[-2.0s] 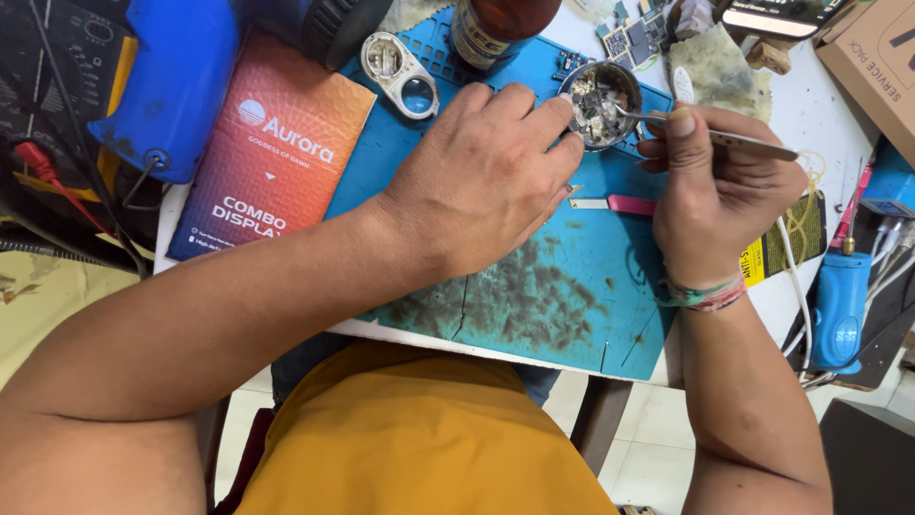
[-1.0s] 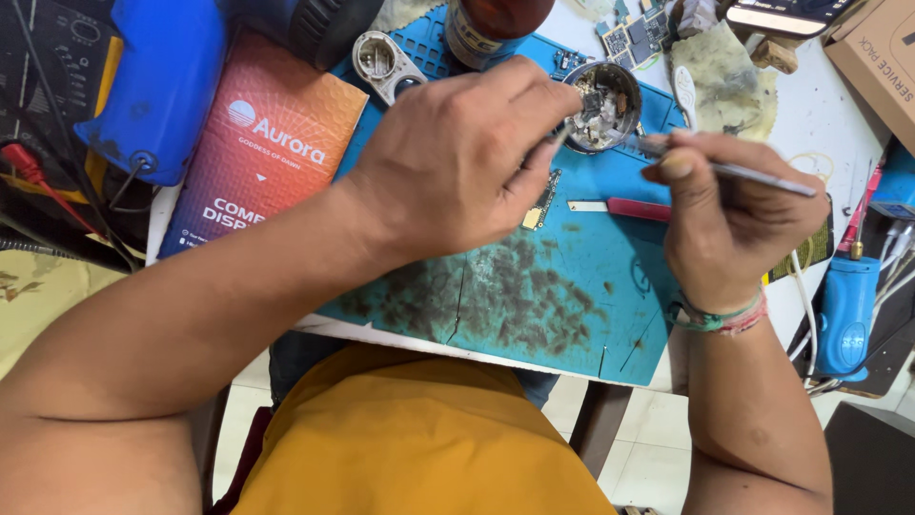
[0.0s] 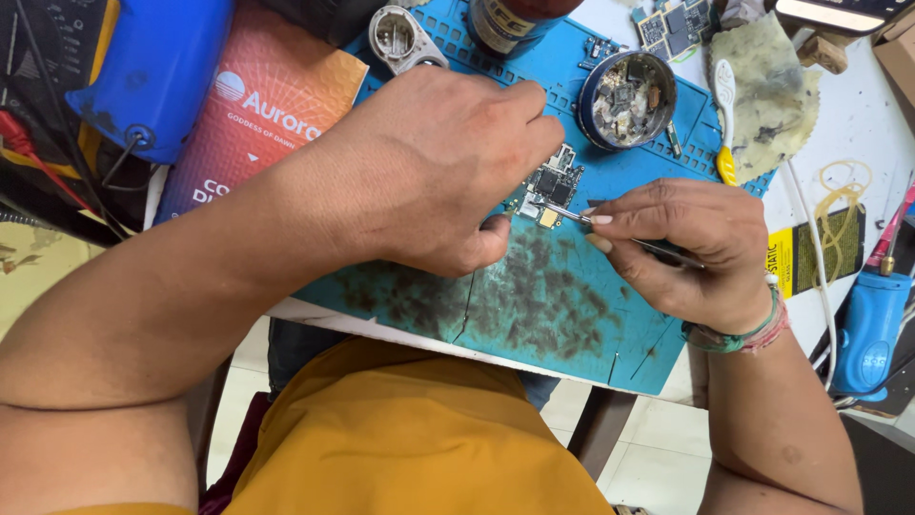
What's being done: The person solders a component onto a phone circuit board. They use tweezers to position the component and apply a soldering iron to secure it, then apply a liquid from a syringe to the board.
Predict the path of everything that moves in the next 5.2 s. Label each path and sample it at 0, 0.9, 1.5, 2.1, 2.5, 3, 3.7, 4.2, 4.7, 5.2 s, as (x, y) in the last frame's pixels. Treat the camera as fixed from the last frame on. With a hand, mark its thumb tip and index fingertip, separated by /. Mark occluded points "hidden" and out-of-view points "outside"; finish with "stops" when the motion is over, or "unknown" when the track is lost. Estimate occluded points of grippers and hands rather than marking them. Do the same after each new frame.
right hand: (608, 237)/(601, 223) (609, 213)/(604, 206) (605, 209)/(600, 203) (606, 212)/(603, 202) (606, 209)/(604, 199) (603, 213)/(604, 200) (597, 228)/(600, 211) (606, 234)/(607, 211) (609, 223)/(611, 206) (600, 233)/(601, 212)

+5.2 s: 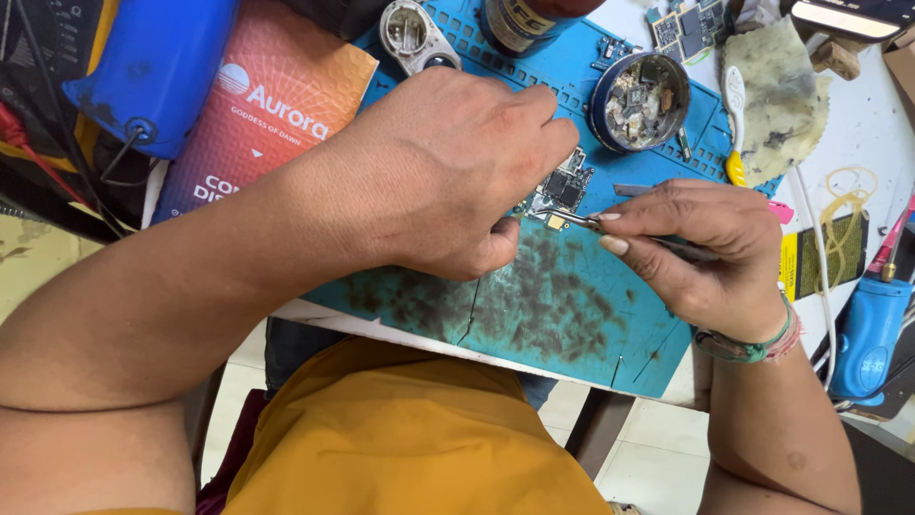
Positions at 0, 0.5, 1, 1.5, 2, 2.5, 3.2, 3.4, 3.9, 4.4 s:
metal tweezers: (636, 235) (633, 246) (625, 254) (626, 259) (606, 254) stops
right hand: (611, 239)/(613, 218) (603, 250)/(602, 227) (612, 268)/(614, 239) (615, 257)/(624, 238) (599, 258)/(603, 252) (601, 258)/(606, 253) (599, 260)/(597, 251) (597, 257)/(599, 250) (602, 253)/(604, 251) (606, 252)/(609, 252)

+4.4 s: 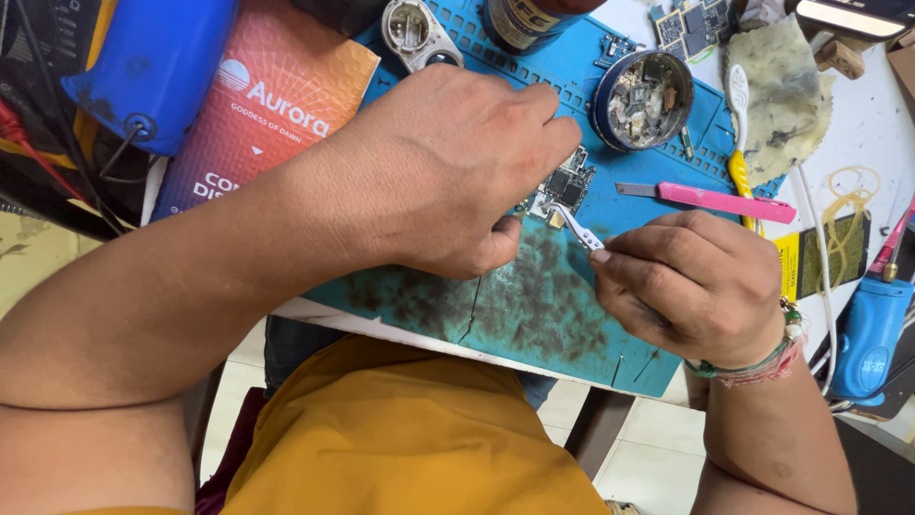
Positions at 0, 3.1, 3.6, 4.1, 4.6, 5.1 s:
metal tweezers: (609, 257) (705, 120) stops
black soldering iron: hidden hidden (247, 400) (777, 321) (802, 308) (858, 325)
right hand: (609, 252)/(612, 253) (786, 177)/(817, 164) (626, 344)/(724, 408) (663, 299)/(730, 303) (720, 314)/(776, 317) (798, 394)/(866, 303)

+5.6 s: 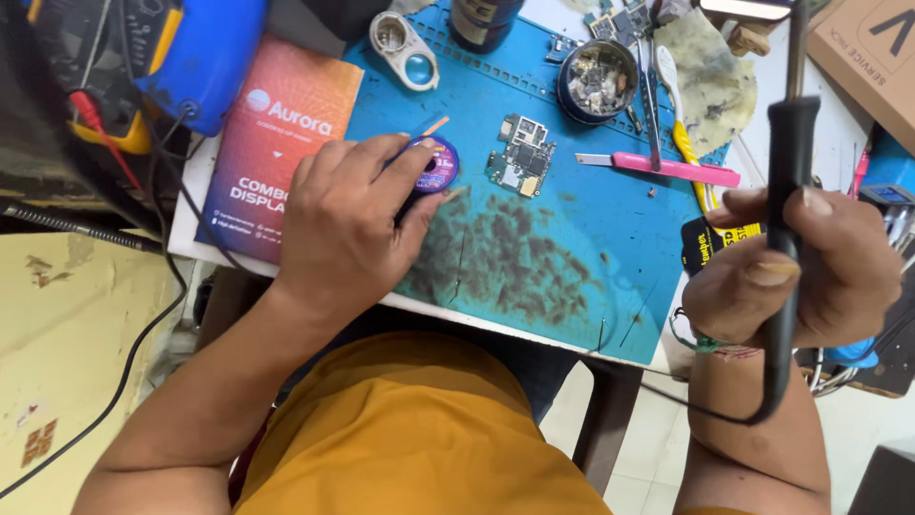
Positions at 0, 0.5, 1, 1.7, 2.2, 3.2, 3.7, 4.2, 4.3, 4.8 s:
black soldering iron: (785, 215) (598, 154) (606, 148) (613, 257) (611, 260) (598, 267) (587, 264) stops
purple solder wick spool: (433, 164) (487, 207) (493, 209) (502, 216) (504, 218) (506, 219) (509, 227) stops
left hand: (446, 199)/(431, 147) (491, 237)/(480, 186) (498, 235)/(479, 186) (508, 234)/(490, 186) (509, 233)/(493, 186) (512, 234)/(492, 185) (508, 241)/(495, 194) stops
right hand: (787, 262)/(855, 188) (551, 201)/(582, 132) (569, 178)/(589, 117) (590, 256)/(601, 235) (583, 260)/(595, 240) (566, 260)/(579, 234) (560, 254)/(572, 233) stops

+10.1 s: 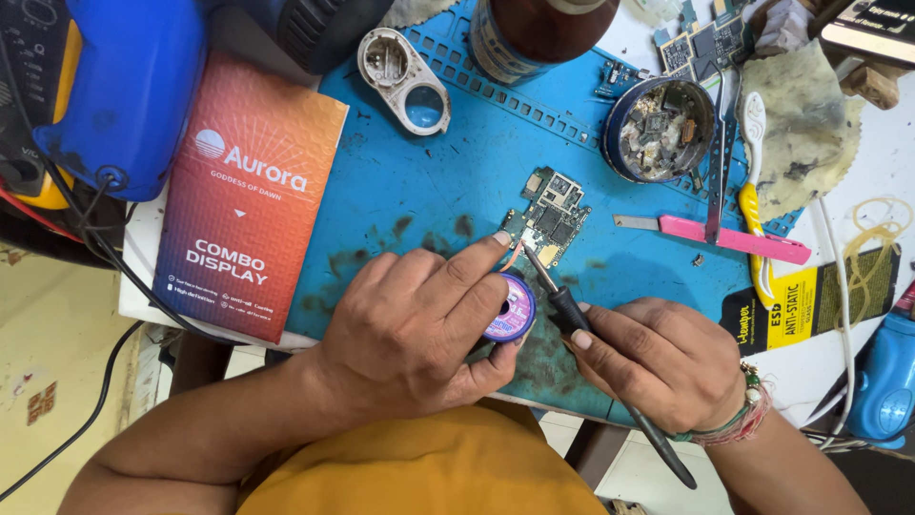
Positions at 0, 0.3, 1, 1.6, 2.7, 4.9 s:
black soldering iron: (600, 359) (600, 359) (600, 359) (611, 361) (671, 347) (818, 338)
left hand: (507, 332)/(495, 279) (506, 331)/(497, 279) (504, 331)/(493, 278) (499, 318)/(510, 251) (517, 346)/(504, 280) unknown
right hand: (580, 334)/(584, 325) (579, 338)/(582, 326) (578, 335)/(584, 324) (584, 327)/(593, 326) (633, 301)/(670, 307) (782, 300)/(826, 266)

